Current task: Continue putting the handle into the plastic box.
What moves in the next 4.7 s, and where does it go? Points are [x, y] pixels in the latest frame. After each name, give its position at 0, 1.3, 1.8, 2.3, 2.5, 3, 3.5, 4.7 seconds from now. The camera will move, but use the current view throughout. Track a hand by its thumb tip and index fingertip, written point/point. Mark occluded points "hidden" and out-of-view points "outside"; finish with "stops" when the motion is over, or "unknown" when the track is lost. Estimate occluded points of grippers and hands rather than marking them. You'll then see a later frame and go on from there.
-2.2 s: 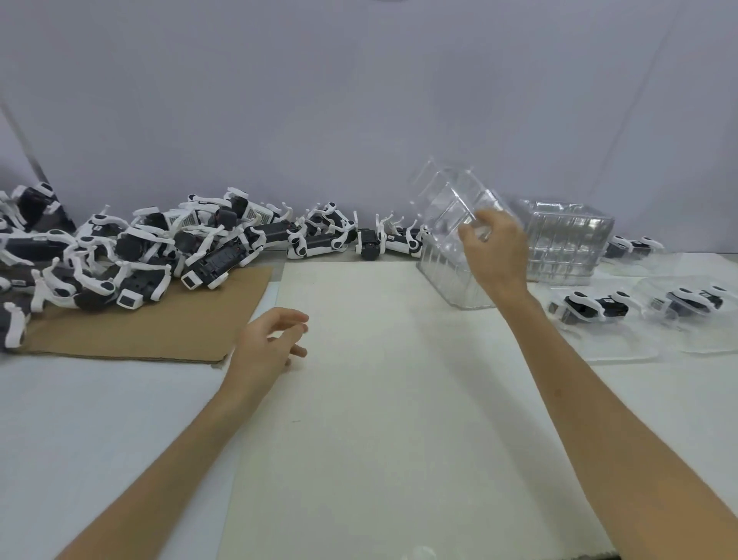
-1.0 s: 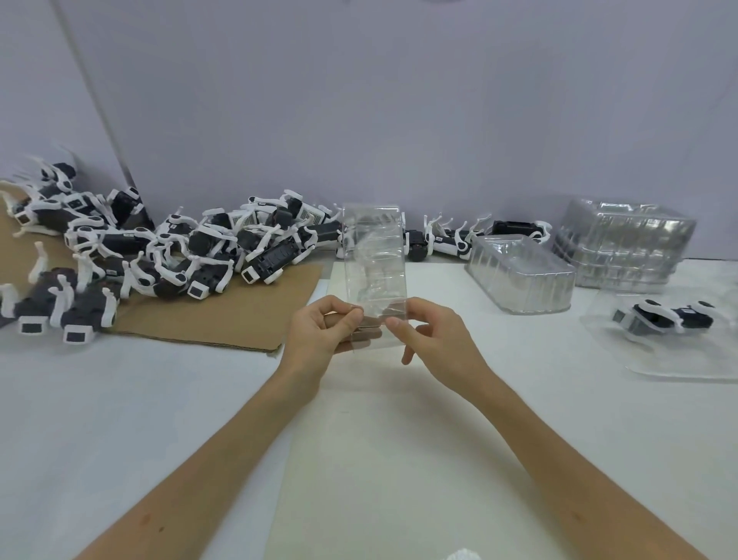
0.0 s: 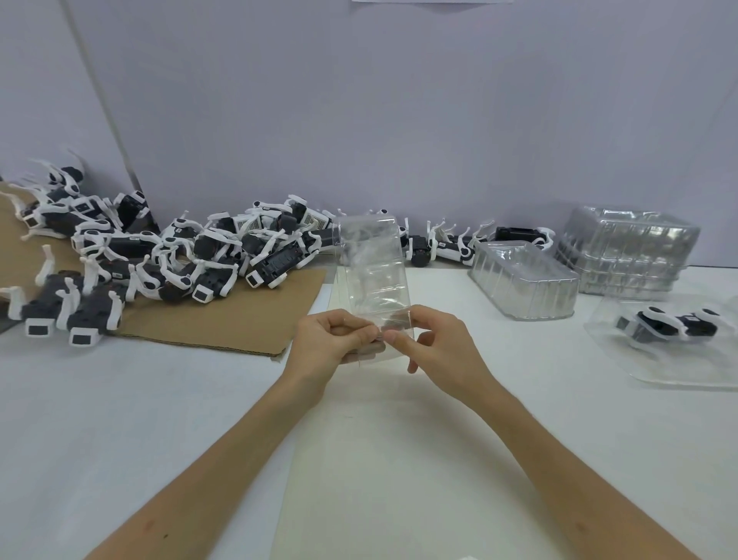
clear plastic tray: [376, 286] [376, 279] [372, 278] [368, 281] [368, 280] [394, 284] [381, 291] [368, 289]
clear plastic tray: [376, 284] [383, 276] [390, 276] [408, 274] [411, 275] [403, 267] [381, 289] [374, 289]
left hand: [377, 331]/[371, 330] [382, 306]/[377, 315] [364, 293]/[370, 305] [344, 288]/[352, 300] [343, 282]/[350, 297] [400, 357]/[404, 328] [357, 298]/[377, 304] [306, 262]/[371, 287]
right hand: [386, 329]/[388, 328] [397, 316]/[398, 319] [419, 304]/[417, 305] [445, 286]/[438, 289] [450, 279]/[443, 285] [443, 272]/[433, 289] [386, 334]/[386, 314] [399, 324]/[402, 304]

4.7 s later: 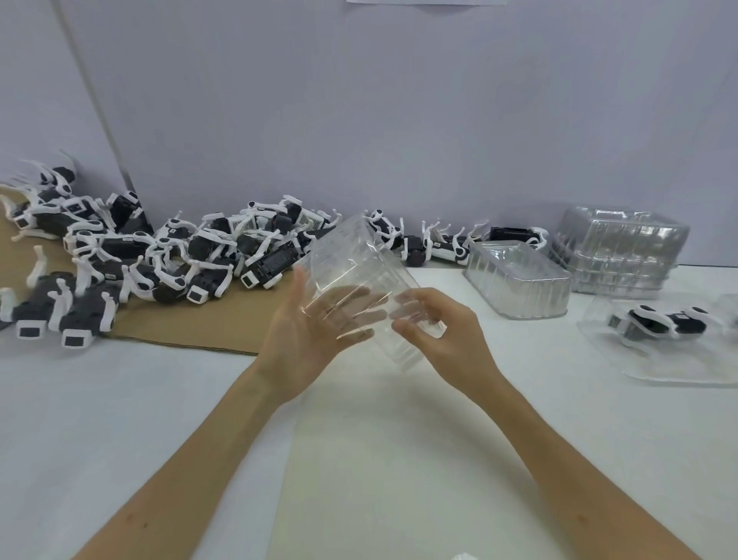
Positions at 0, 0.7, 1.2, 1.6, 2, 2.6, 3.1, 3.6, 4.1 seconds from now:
clear plastic tray: [363, 289] [382, 278] [363, 283] [369, 284] [363, 271] [368, 287] [293, 253] [360, 281] [345, 285]
clear plastic tray: [369, 289] [417, 275] [369, 283] [375, 284] [386, 271] [429, 292] [514, 275] [545, 213] [521, 239]
left hand: [301, 262]/[366, 287] [365, 301]/[380, 312] [326, 285]/[339, 289] [314, 268]/[345, 269] [353, 293]/[366, 297] [362, 298]/[375, 315] [253, 270]/[260, 276] [310, 284]/[316, 295] [295, 285]/[303, 308]
right hand: [394, 323]/[397, 304] [425, 281]/[425, 278] [417, 298]/[406, 278] [393, 316]/[399, 303] [386, 332]/[391, 297] [448, 271]/[438, 268] [555, 247]/[541, 249] [526, 240]/[519, 210] [398, 307]/[399, 276]

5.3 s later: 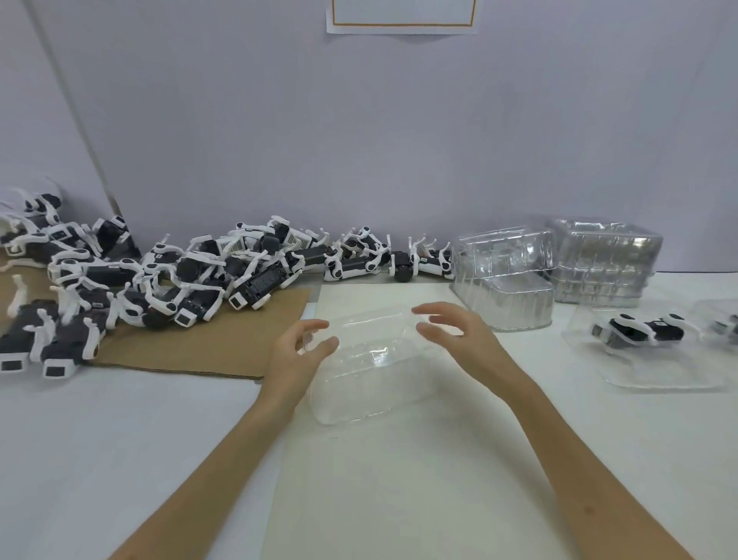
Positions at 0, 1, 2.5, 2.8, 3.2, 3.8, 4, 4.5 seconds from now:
clear plastic tray: [375, 364] [357, 352] [391, 372] [389, 373] [389, 373] [394, 385] [396, 386] [399, 389]
black and white robot dog toy: [69, 344] [113, 338] [247, 307] [377, 297] [442, 268] [397, 323] [400, 333] [405, 348]
left hand: [334, 336]/[330, 322] [193, 308]/[166, 291] [259, 288]/[261, 281] [351, 284]/[374, 290] [358, 330]/[343, 310] [360, 395]/[356, 320] [361, 395]/[359, 322] [364, 397]/[368, 333]
right hand: [416, 324]/[411, 313] [384, 360]/[387, 352] [427, 325]/[420, 320] [388, 327]/[413, 269] [440, 285]/[460, 256] [411, 325]/[411, 304] [414, 334]/[410, 314] [416, 346]/[408, 331]

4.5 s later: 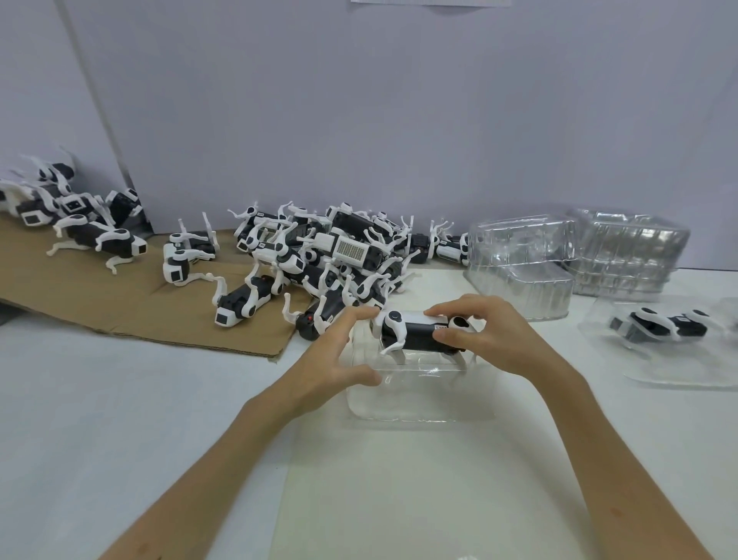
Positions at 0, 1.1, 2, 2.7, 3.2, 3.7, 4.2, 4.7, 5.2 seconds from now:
clear plastic tray: [417, 372] [416, 360] [386, 301] [388, 308] [382, 315] [372, 312] [384, 312] [381, 305] [362, 311]
black and white robot dog toy: [423, 331] [421, 331] [384, 293] [380, 297] [377, 309] [369, 305] [382, 311] [379, 298] [359, 305]
left hand: [381, 378]/[385, 315] [378, 336]/[359, 302] [368, 325]/[314, 261] [368, 337]/[322, 289] [373, 333]/[342, 313] [368, 323]/[319, 297] [377, 338]/[327, 292] [372, 320]/[305, 275] [342, 315]/[305, 295]
right hand: [433, 331]/[426, 314] [462, 295]/[462, 304] [434, 294]/[435, 277] [433, 300]/[439, 280] [425, 306]/[438, 285] [408, 360]/[366, 327] [394, 369]/[368, 341] [385, 356]/[361, 338] [382, 366]/[371, 328]

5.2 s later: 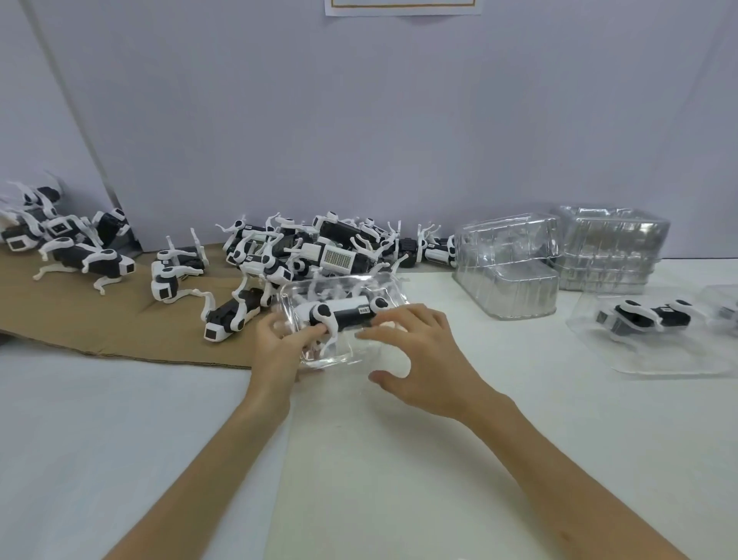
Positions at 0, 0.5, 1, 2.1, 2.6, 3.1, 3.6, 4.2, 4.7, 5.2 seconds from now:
clear plastic tray: [346, 320] [373, 340] [399, 345] [473, 348] [561, 344] [674, 340] [654, 336] stops
clear plastic tray: [507, 240] [507, 240] [507, 240] [507, 240] [507, 240] [507, 240] [503, 243] [371, 275] [352, 293] [346, 305]
black and white robot dog toy: [344, 314] [374, 324] [391, 334] [475, 333] [553, 319] [668, 321] [655, 320] stops
clear tray packed with a robot dog toy: [645, 318] [645, 318] [645, 318] [645, 318] [657, 316] outside hidden hidden hidden hidden
left hand: [328, 324]/[292, 306] [318, 308]/[318, 299] [340, 316]/[349, 302] [331, 338]/[315, 314] [332, 338]/[314, 315] [328, 338]/[315, 311] [329, 338]/[313, 309] [342, 327]/[341, 311] [362, 338]/[372, 335] [349, 326]/[346, 338]
right hand: [370, 373]/[358, 336] [398, 357]/[384, 349] [365, 356]/[363, 335] [411, 301]/[404, 289] [460, 310]/[480, 300] [554, 311]/[566, 303] [489, 252]/[489, 220] [374, 328]/[369, 304] [371, 327]/[379, 297] [361, 341]/[373, 326]

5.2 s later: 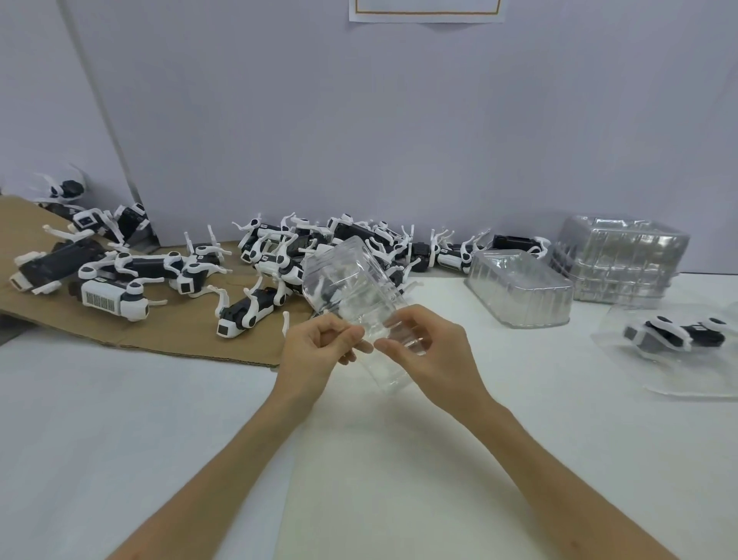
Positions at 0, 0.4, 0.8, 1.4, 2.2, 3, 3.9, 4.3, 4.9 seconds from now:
clear plastic tray: [363, 306] [363, 296] [366, 296] [390, 295] [375, 301] [405, 313] [407, 364] stops
black and white robot dog toy: [325, 320] [325, 320] [325, 320] hidden hidden [314, 317] [365, 275] [427, 275] [419, 297]
left hand: [363, 327]/[360, 339] [372, 341]/[388, 339] [371, 340]/[377, 343] [355, 311]/[364, 327] [341, 313]/[358, 328] [325, 337]/[305, 297] [359, 325]/[351, 332] [378, 346]/[380, 326] [354, 342]/[357, 308]
right hand: [375, 343]/[387, 328] [378, 338]/[385, 312] [377, 342]/[382, 317] [434, 292]/[445, 260] [429, 279]/[423, 265] [455, 314]/[435, 310] [402, 310]/[393, 290] [426, 288]/[428, 268] [425, 306]/[420, 281]

